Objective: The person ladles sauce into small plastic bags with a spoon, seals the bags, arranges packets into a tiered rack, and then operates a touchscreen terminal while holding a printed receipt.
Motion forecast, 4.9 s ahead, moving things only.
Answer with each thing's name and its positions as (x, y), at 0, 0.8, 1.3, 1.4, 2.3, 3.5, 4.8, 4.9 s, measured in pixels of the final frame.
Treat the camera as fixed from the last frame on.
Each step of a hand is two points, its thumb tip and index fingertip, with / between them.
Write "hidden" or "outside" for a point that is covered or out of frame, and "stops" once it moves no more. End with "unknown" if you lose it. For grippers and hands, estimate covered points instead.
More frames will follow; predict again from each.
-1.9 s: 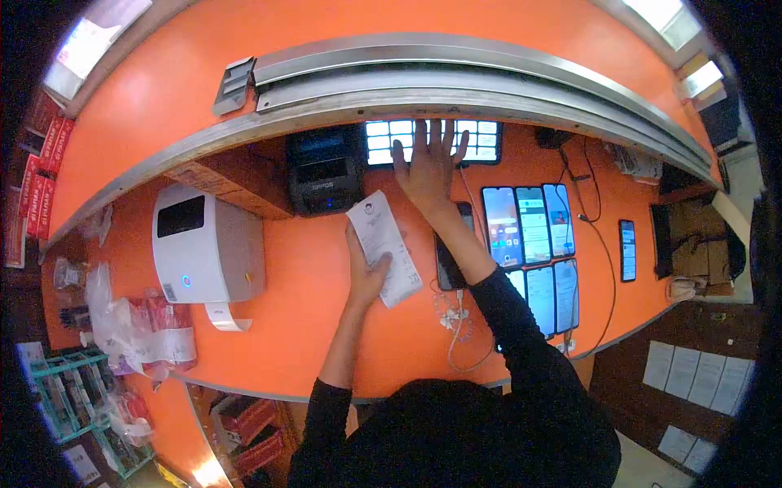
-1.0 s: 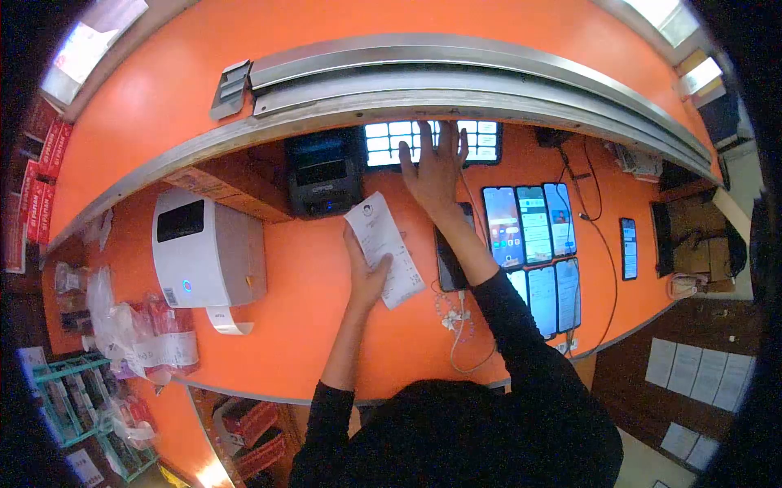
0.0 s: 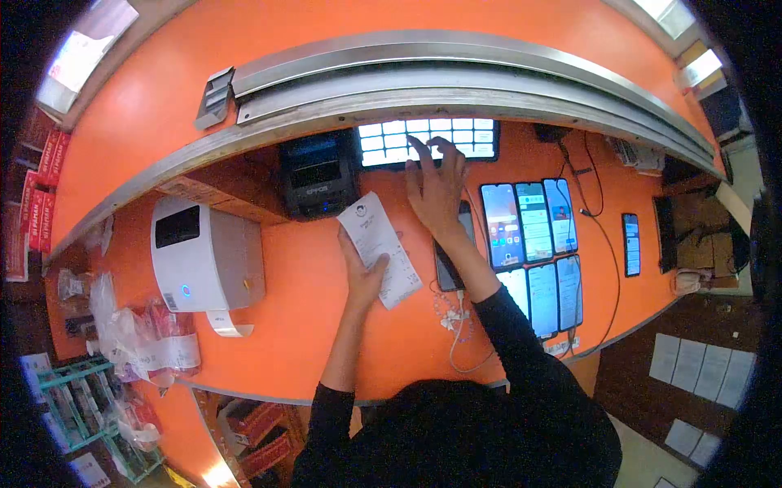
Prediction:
white printed receipt: (380, 249) (379, 249) (379, 248) (379, 248) (413, 285) (356, 346) stops
left hand: (386, 258)/(346, 219) (383, 258)/(342, 222) (386, 258)/(342, 222) (386, 258)/(340, 221) (397, 320)/(400, 284) (353, 332)/(368, 310) stops
right hand: (412, 164)/(415, 139) (378, 178)/(378, 139) (375, 175)/(380, 137) (376, 181)/(380, 143) (436, 250)/(437, 240) (422, 181)/(424, 144) (407, 189)/(409, 136) (408, 194)/(404, 138)

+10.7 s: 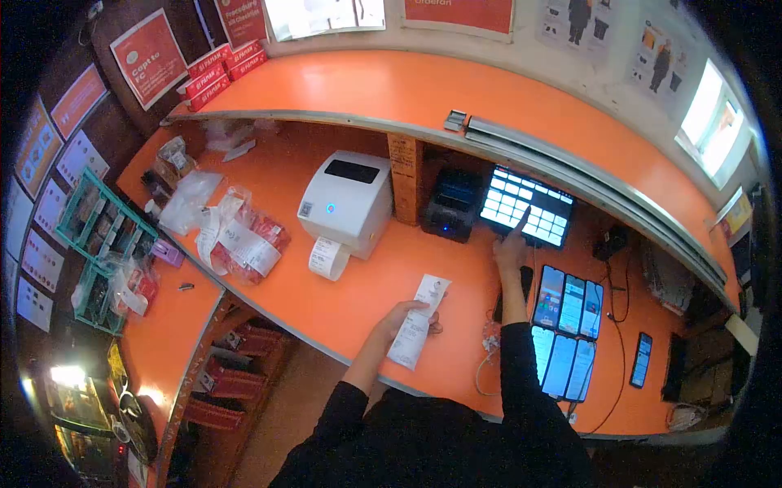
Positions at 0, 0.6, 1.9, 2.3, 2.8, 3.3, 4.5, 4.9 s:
left hand: (427, 305)/(446, 298) (428, 306)/(445, 300) (426, 306)/(443, 298) (426, 305)/(443, 303) (427, 308)/(438, 312) stops
right hand: (499, 237)/(533, 211) (499, 239)/(531, 213) (499, 238)/(528, 210) (500, 238)/(530, 209) (498, 238)/(530, 214) (458, 238)/(472, 212) (496, 244)/(516, 212) (500, 248)/(513, 223)

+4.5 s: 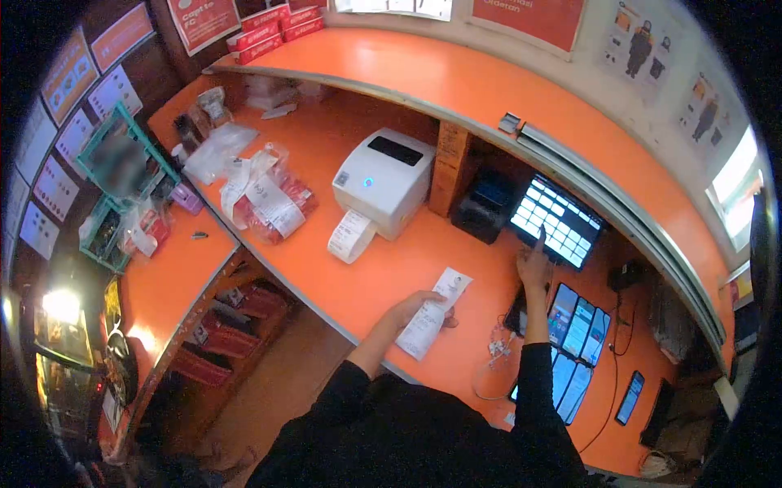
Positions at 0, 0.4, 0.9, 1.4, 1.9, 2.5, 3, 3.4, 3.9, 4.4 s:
right hand: (520, 252)/(546, 225) (524, 257)/(541, 235) (514, 258)/(518, 264) (547, 251)/(558, 239) (550, 247)/(571, 230) (540, 265)/(547, 256) (529, 265)/(539, 253) (510, 233)/(527, 212) (509, 255)/(524, 236) (501, 277)/(512, 254)

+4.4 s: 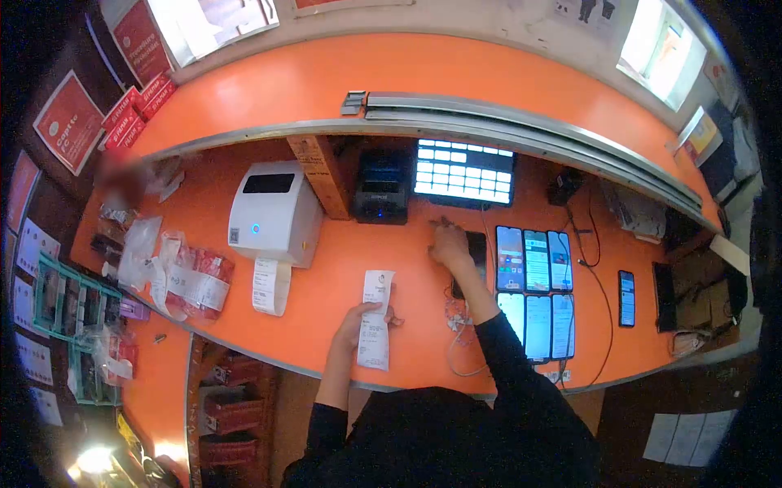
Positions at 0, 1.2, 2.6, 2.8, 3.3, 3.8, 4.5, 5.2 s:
right hand: (430, 250)/(431, 222) (461, 210)/(475, 186) (452, 209)/(465, 182) (453, 208)/(467, 181) (454, 211)/(468, 184) (453, 198)/(462, 176) stops

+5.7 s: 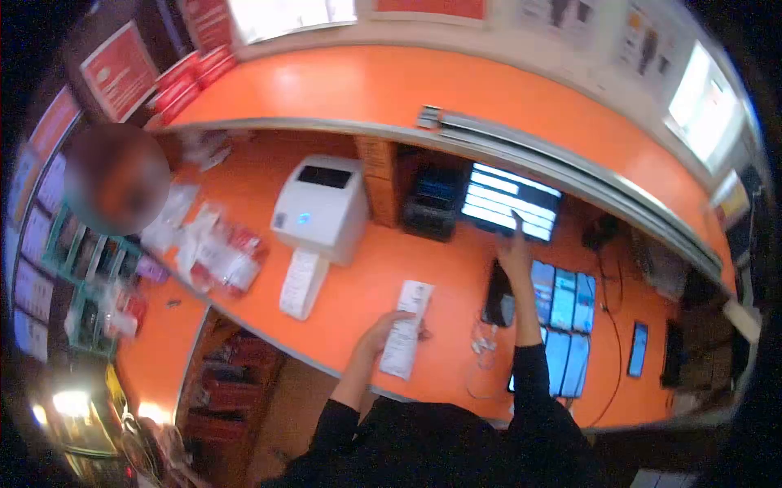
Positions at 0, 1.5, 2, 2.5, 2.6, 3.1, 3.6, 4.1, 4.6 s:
left hand: (413, 317)/(426, 319) (414, 314)/(429, 303) stops
right hand: (499, 238)/(513, 214) (492, 238)/(511, 214) (512, 226)/(531, 205) (483, 211)/(499, 184) (472, 203)/(488, 179) (468, 205)/(489, 186) (502, 234)/(521, 216) (512, 242)/(528, 223) (525, 219)/(542, 200)

